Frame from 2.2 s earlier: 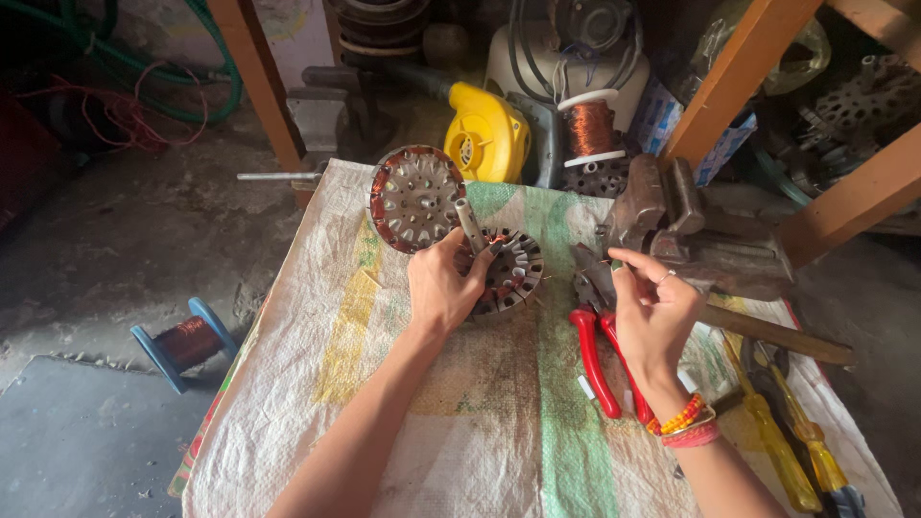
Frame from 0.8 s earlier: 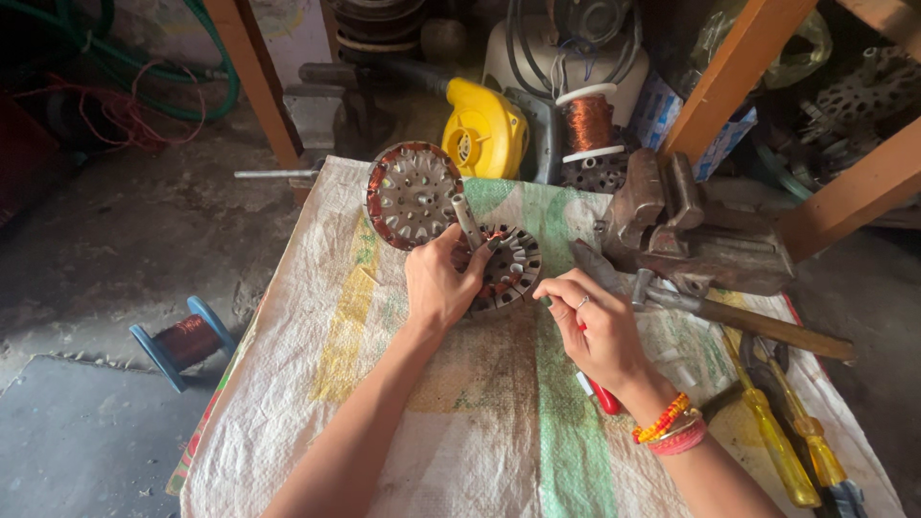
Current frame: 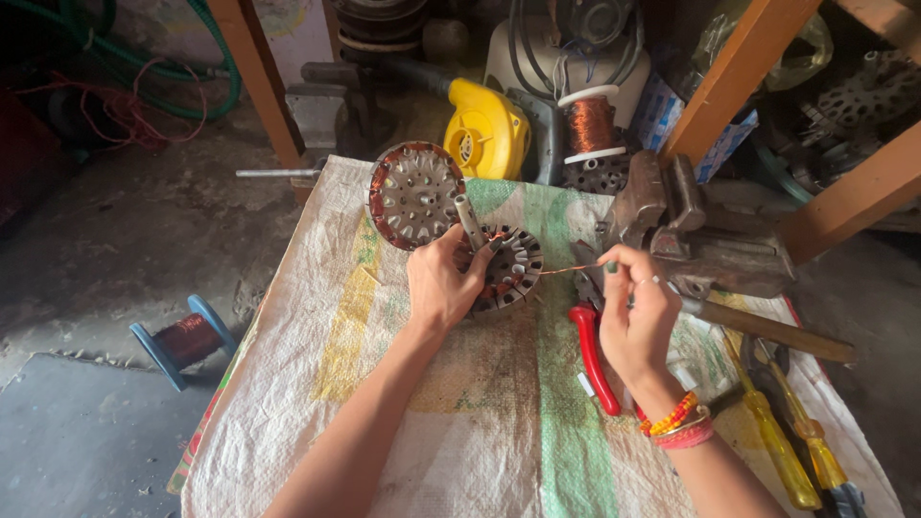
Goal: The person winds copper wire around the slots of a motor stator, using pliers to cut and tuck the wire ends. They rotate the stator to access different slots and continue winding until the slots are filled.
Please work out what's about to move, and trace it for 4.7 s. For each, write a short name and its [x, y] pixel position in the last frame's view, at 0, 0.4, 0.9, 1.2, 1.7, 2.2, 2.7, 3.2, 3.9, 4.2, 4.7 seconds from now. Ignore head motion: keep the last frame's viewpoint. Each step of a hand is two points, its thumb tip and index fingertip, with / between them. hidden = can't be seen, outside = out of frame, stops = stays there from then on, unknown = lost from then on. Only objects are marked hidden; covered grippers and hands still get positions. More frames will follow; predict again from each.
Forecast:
thin copper wire strand: [567, 269] [536, 295] [535, 296] [528, 297] [538, 294] [542, 289] [545, 285] [532, 293] [525, 306] stops
right hand: [611, 264]/[607, 262] [620, 266]/[622, 242] [550, 302]/[545, 292] [544, 305]/[544, 301] [609, 258]/[610, 253] [558, 290]/[552, 283] [578, 283]/[574, 280] [592, 272]/[593, 238] [541, 323]/[537, 319] [554, 305]/[544, 301] [541, 312]/[535, 309]

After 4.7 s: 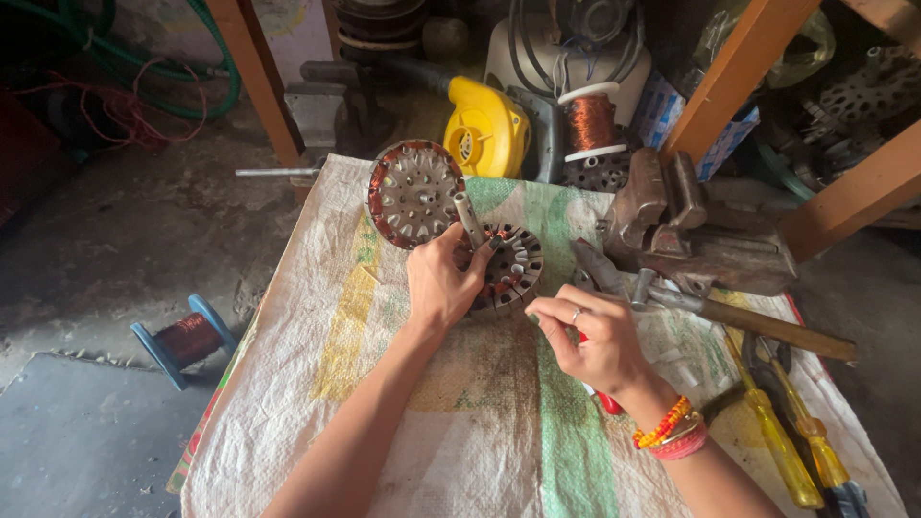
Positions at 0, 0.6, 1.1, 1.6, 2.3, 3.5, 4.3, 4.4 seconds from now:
thin copper wire strand: [524, 299] [536, 293] [540, 284] [524, 297] [536, 294] [527, 297] [536, 294] [536, 294]
right hand: [541, 311]/[536, 308] [626, 255]/[626, 244] [560, 288]/[551, 274] [538, 309]/[536, 305] [611, 261]/[610, 251] [546, 306]/[536, 302] [607, 263]/[609, 233] [574, 277]/[567, 248]

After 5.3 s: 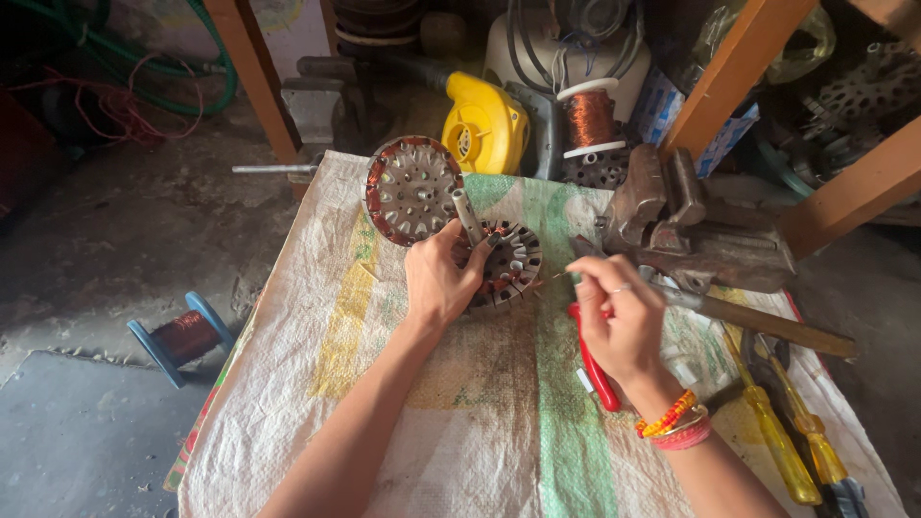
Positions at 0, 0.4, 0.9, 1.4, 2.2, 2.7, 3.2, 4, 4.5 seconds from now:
thin copper wire strand: [550, 279] [534, 292] [538, 282] [522, 300] [533, 290] [537, 289] [550, 280] [540, 297] [536, 291]
right hand: [583, 273]/[573, 268] [621, 251]/[618, 241] [558, 282]/[550, 269] [537, 321]/[532, 318] [598, 264]/[597, 236] [553, 288]/[551, 276] [574, 279]/[575, 271] [559, 306]/[558, 311] [590, 277]/[581, 250]

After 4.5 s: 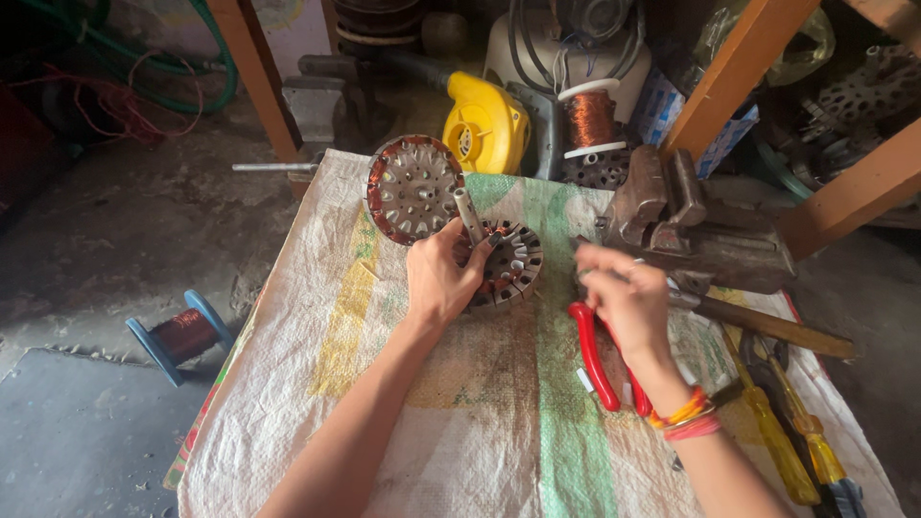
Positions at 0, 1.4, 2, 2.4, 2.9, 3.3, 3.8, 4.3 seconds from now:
thin copper wire strand: [535, 291] [551, 274] [534, 280] [525, 295] [563, 264] [533, 290] [522, 298] [555, 271]
right hand: [589, 277]/[580, 250] [585, 273]/[582, 264] [553, 283]/[538, 263] [540, 309]/[537, 301] [598, 261]/[596, 254] [555, 284]/[541, 253] [534, 312]/[532, 307] [589, 269]/[587, 262]

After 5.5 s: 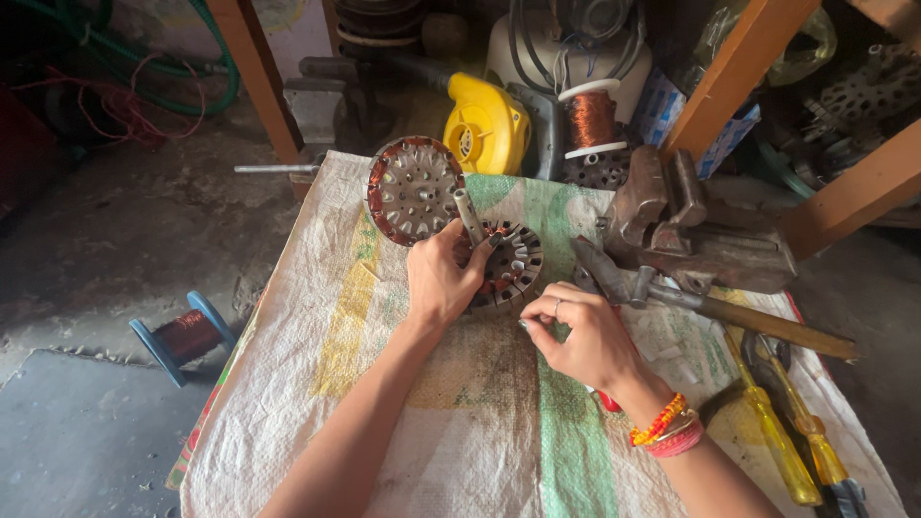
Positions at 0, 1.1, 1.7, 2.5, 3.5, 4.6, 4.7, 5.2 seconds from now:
thin copper wire strand: [521, 301] [541, 282] [526, 294] [534, 291] [535, 288] [539, 290] [539, 294] [524, 305]
right hand: [530, 323]/[529, 316] [560, 284]/[549, 269] [543, 302]/[541, 299] [561, 281]/[549, 255] [562, 286]/[557, 281] [557, 294]/[552, 287] [555, 299]/[551, 294] [541, 317]/[537, 312]

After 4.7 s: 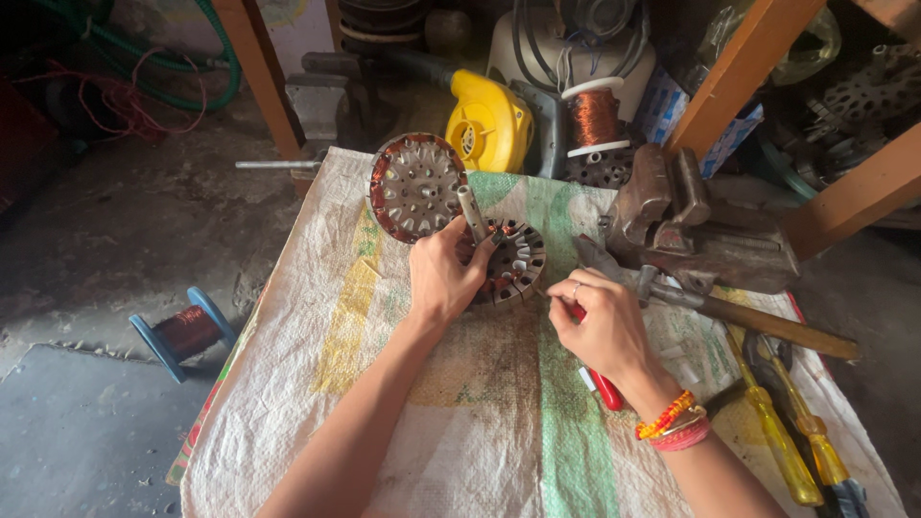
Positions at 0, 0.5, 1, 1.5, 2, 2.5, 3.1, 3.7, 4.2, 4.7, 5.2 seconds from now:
thin copper wire strand: [540, 292] [525, 303] [532, 294] [543, 289] [544, 291] [543, 290] [546, 283] [542, 292] [522, 305] [532, 287] hidden
left hand: [486, 244]/[482, 233] [486, 242]/[482, 235] [484, 244]/[478, 238] [483, 244]/[483, 238] [482, 243]/[481, 239] [486, 243]/[482, 236] [498, 253]/[488, 249] [492, 252]/[484, 248] [482, 243]/[481, 233] [508, 265]/[500, 249] [517, 273]/[521, 247]
right hand: [556, 298]/[552, 293] [541, 316]/[538, 311] [539, 322]/[530, 318] [562, 292]/[553, 286] [565, 289]/[555, 286] [565, 293]/[553, 286] [568, 283]/[559, 282] [560, 292]/[554, 285] [538, 312]/[534, 310] [542, 293]/[539, 279] [546, 297]/[540, 288]

